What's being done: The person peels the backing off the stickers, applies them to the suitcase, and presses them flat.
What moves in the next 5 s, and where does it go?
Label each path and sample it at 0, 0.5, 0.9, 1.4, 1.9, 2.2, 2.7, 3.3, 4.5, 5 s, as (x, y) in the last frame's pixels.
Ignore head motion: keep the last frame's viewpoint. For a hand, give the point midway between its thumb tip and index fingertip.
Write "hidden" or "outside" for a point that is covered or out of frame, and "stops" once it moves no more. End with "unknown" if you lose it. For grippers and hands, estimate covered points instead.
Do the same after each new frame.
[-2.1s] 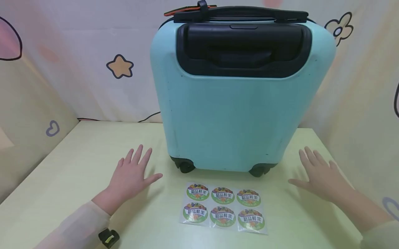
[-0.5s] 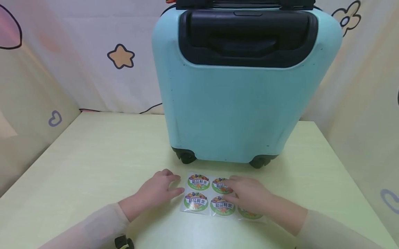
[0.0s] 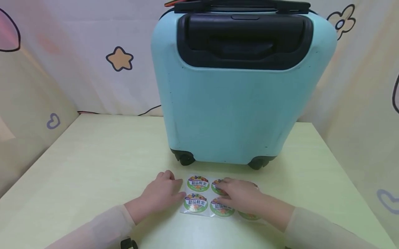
left hand: (187, 184) (194, 180) (194, 181) (193, 180) (195, 181) stops
right hand: (216, 190) (215, 189) (215, 189) (208, 185) (202, 186) (202, 186) (202, 185) (200, 185) (204, 183) (204, 182)

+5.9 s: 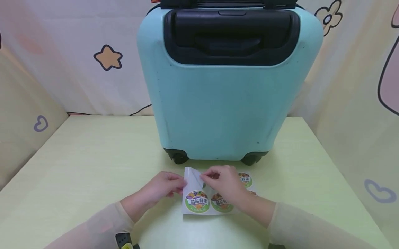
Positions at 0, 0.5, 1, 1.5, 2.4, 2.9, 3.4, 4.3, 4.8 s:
oval fruit label sticker: (198, 178) (199, 177) (203, 174) (206, 172) (209, 170) (206, 167) (201, 165) (200, 158) (203, 156)
white sticker backing sheet: (221, 192) (219, 192) (217, 192) (216, 193) (211, 196) stops
left hand: (190, 179) (186, 180) (184, 179) (182, 178) (178, 177) (194, 171) (203, 168) stops
right hand: (203, 175) (207, 173) (212, 171) (216, 170) (219, 166) (217, 163) (213, 162) (205, 166) (204, 168)

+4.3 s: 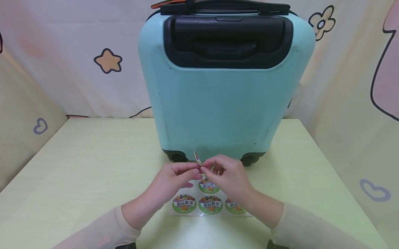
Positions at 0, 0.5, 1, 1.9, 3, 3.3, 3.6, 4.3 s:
oval fruit label sticker: (198, 158) (201, 157) (201, 158) (198, 153) (197, 144) (197, 140) (195, 138) (195, 128)
left hand: (203, 166) (202, 165) (200, 165) (194, 158) (188, 147) (187, 142) (186, 140) (164, 122)
right hand: (204, 167) (202, 168) (202, 167) (211, 152) (213, 144) (212, 141) (211, 140) (211, 130)

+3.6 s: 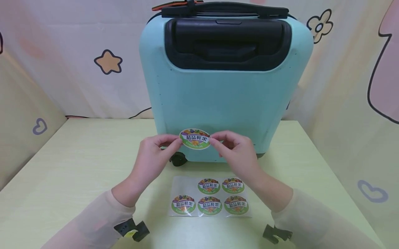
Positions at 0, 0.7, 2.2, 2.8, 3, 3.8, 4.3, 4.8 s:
oval fruit label sticker: (195, 139) (195, 129) (179, 97) (176, 92) (175, 92) (169, 94) (170, 90) (171, 89)
left hand: (185, 141) (164, 123) (155, 86) (157, 81) (158, 80) (156, 79) (155, 79) (159, 77)
right hand: (210, 141) (211, 131) (197, 100) (193, 96) (193, 95) (185, 98) (186, 94) (188, 94)

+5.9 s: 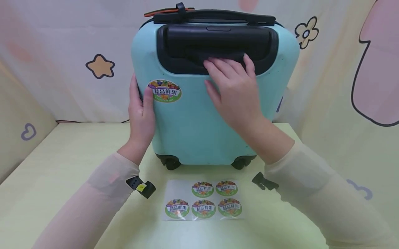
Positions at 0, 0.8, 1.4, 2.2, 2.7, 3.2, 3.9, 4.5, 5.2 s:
left hand: (150, 82) (158, 87) (159, 84) (161, 82) (161, 80) (158, 78) (163, 79) (174, 88) (191, 103)

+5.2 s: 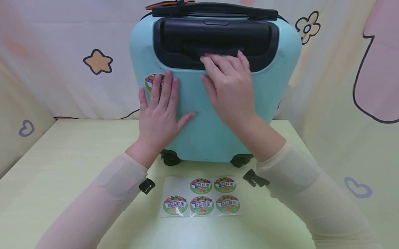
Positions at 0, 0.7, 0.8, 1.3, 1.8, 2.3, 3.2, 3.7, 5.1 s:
left hand: (190, 99) (188, 104) (187, 103) (175, 99) (159, 81) (157, 67) (147, 63) (154, 69) (151, 73)

